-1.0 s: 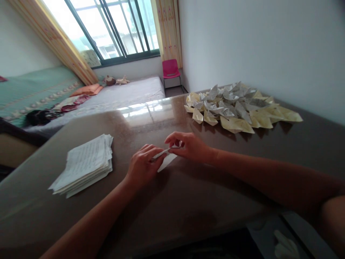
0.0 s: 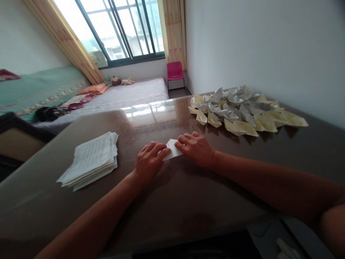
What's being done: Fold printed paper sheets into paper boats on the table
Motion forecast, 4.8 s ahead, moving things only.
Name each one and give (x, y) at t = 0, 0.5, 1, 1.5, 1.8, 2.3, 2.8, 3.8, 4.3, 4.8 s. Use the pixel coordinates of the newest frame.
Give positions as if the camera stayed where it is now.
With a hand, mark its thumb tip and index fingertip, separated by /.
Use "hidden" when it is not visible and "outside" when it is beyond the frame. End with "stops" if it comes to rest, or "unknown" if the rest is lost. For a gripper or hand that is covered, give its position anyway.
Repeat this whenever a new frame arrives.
left hand: (165, 156)/(170, 151) (165, 162)/(163, 165) (162, 154)/(162, 156) (163, 156)/(169, 150) (166, 162)/(174, 154) (163, 164)/(169, 158) (169, 155)/(175, 145) (176, 155)/(176, 154) (177, 154)/(176, 153) (177, 153)/(180, 143)
right hand: (180, 148)/(178, 146) (184, 154)/(182, 156) (183, 148)/(181, 146) (182, 147)/(182, 146) (180, 153)/(176, 151) (187, 149)/(188, 149) (185, 150)/(183, 149) (185, 151)/(185, 150) (189, 155)/(183, 153) (185, 150)/(182, 146)

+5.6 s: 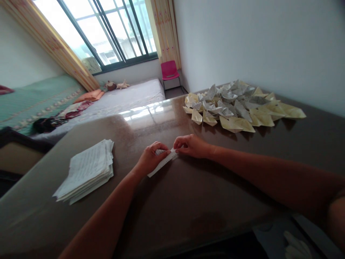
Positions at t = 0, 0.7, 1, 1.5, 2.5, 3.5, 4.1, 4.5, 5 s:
folded white printed paper sheet: (164, 161) (163, 165) (166, 167) (171, 147) (170, 162) (176, 160) (175, 156) (172, 156) (170, 156)
left hand: (169, 151)/(168, 153) (171, 152)/(171, 152) (173, 155)/(173, 156) (172, 153)/(174, 144) (166, 157)/(171, 154) (172, 158)/(173, 158) (173, 167)/(175, 161) (167, 163)/(170, 159) (166, 162)/(170, 159)
right hand: (177, 151)/(175, 150) (174, 152)/(176, 156) (177, 156)/(179, 158) (178, 154)/(183, 160) (186, 158)/(178, 153) (184, 164)/(176, 159) (184, 164)/(174, 158) (181, 158)/(173, 154) (178, 156)/(175, 156)

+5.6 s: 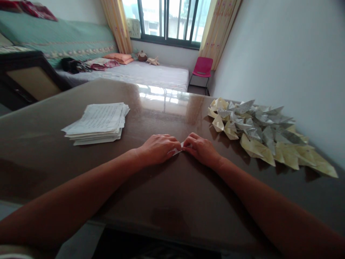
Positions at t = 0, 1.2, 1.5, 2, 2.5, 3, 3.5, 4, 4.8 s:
folded white printed paper sheet: (178, 149) (174, 144) (173, 138) (173, 137) (181, 143) (179, 141) (180, 146) (178, 133) (178, 135)
left hand: (176, 152)/(180, 152) (172, 151)/(175, 150) (173, 146)/(174, 147) (175, 146)/(176, 145) (178, 144)/(174, 144) (179, 142)/(177, 142) (181, 147)/(176, 147) (176, 137)/(176, 125) (171, 128)/(168, 140)
right hand: (183, 148)/(186, 147) (186, 150)/(182, 150) (185, 149)/(182, 150) (184, 149)/(184, 149) (186, 148)/(182, 145) (186, 144)/(186, 144) (184, 147)/(183, 148) (189, 140)/(190, 147) (192, 142)/(196, 149)

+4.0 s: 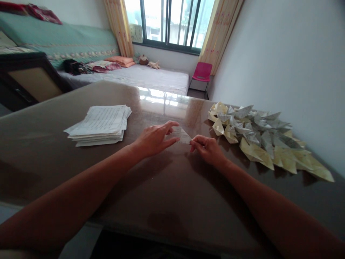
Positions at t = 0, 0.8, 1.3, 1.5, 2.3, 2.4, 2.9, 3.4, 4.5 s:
folded white printed paper sheet: (180, 136) (180, 138) (181, 139) (184, 145) (187, 150) (187, 150) (186, 151) stops
left hand: (179, 140)/(178, 128) (173, 131)/(170, 142) (174, 137)/(168, 144) (176, 142)/(169, 149) (186, 149)/(184, 146) (187, 150)/(184, 147) (186, 150)/(184, 149) (186, 150)/(185, 149) (183, 149)/(183, 143)
right hand: (191, 143)/(192, 150) (194, 145)/(197, 151) (192, 146)/(196, 150) (187, 151)/(189, 130) (185, 154)/(182, 142) (185, 154)/(182, 142) (184, 154)/(181, 142) (185, 154)/(181, 143) (189, 150)/(185, 140)

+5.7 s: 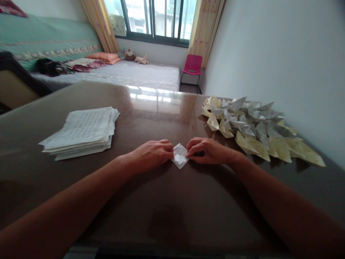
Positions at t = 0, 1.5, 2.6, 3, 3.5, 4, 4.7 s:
left hand: (173, 160)/(172, 163) (173, 158)/(176, 158) (172, 151)/(175, 151) (168, 154)/(171, 155) (161, 162)/(165, 162) (163, 160)/(167, 162) (166, 155)/(175, 139)
right hand: (191, 159)/(187, 160) (189, 160)/(185, 158) (181, 148)/(187, 150) (183, 157)/(178, 153) (193, 161)/(185, 151) (183, 154)/(186, 150) (182, 155)/(182, 152)

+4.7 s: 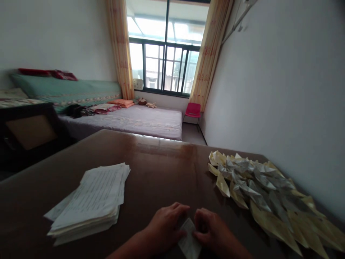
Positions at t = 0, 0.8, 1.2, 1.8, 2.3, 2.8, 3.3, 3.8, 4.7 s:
folded white printed paper sheet: (189, 239) (181, 189) (182, 196) (182, 196) (182, 196) (181, 196) (181, 193) (181, 191) (180, 196)
left hand: (181, 237)/(190, 212) (174, 194)/(175, 185) (178, 205)/(180, 206) (175, 195)/(178, 190) (175, 201)/(181, 198) (166, 206)/(175, 200) (175, 203)/(179, 192) (178, 198)/(181, 192) (176, 198)/(179, 187)
right hand: (198, 235)/(197, 231) (189, 195)/(187, 195) (187, 206)/(186, 204) (188, 197)/(189, 196) (187, 199)/(184, 196) (191, 210)/(187, 206) (184, 202)/(183, 188) stops

